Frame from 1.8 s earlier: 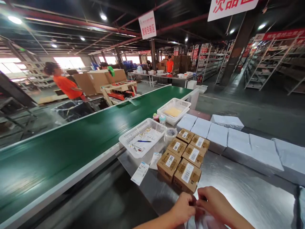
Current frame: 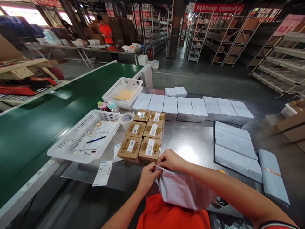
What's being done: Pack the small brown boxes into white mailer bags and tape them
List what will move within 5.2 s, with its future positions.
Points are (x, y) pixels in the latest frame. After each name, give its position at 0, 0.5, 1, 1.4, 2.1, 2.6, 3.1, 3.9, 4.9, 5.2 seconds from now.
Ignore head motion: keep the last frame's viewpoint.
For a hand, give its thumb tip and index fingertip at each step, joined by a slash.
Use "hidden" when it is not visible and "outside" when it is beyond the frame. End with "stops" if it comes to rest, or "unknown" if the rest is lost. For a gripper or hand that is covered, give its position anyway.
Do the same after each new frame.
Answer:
white mailer bag with a box inside: (184, 189) (185, 186) (179, 188) (184, 188) (182, 186) (182, 185) (181, 187) (179, 189) (180, 161) (181, 161)
yellow and black tape dispenser: (220, 198) (220, 198) (220, 198) (220, 198) (220, 198) (220, 198) (220, 198) (220, 198) (223, 191) (226, 189)
left hand: (162, 170)/(157, 174) (160, 171)/(153, 177) (160, 173)/(152, 176) (157, 173)/(151, 177) (154, 173)/(151, 174) (156, 169)/(149, 176) (164, 171)/(161, 170) unknown

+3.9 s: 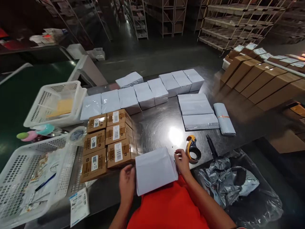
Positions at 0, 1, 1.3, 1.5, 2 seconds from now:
white mailer bag with a box inside: (155, 170) (155, 145) (156, 144) (157, 145) (157, 142)
yellow and black tape dispenser: (193, 149) (195, 148) (197, 145) (194, 138) (168, 123)
right hand: (175, 153)/(175, 153) (187, 157)/(187, 150) (196, 154)/(190, 149) (200, 142)/(197, 139) (170, 126)/(168, 123)

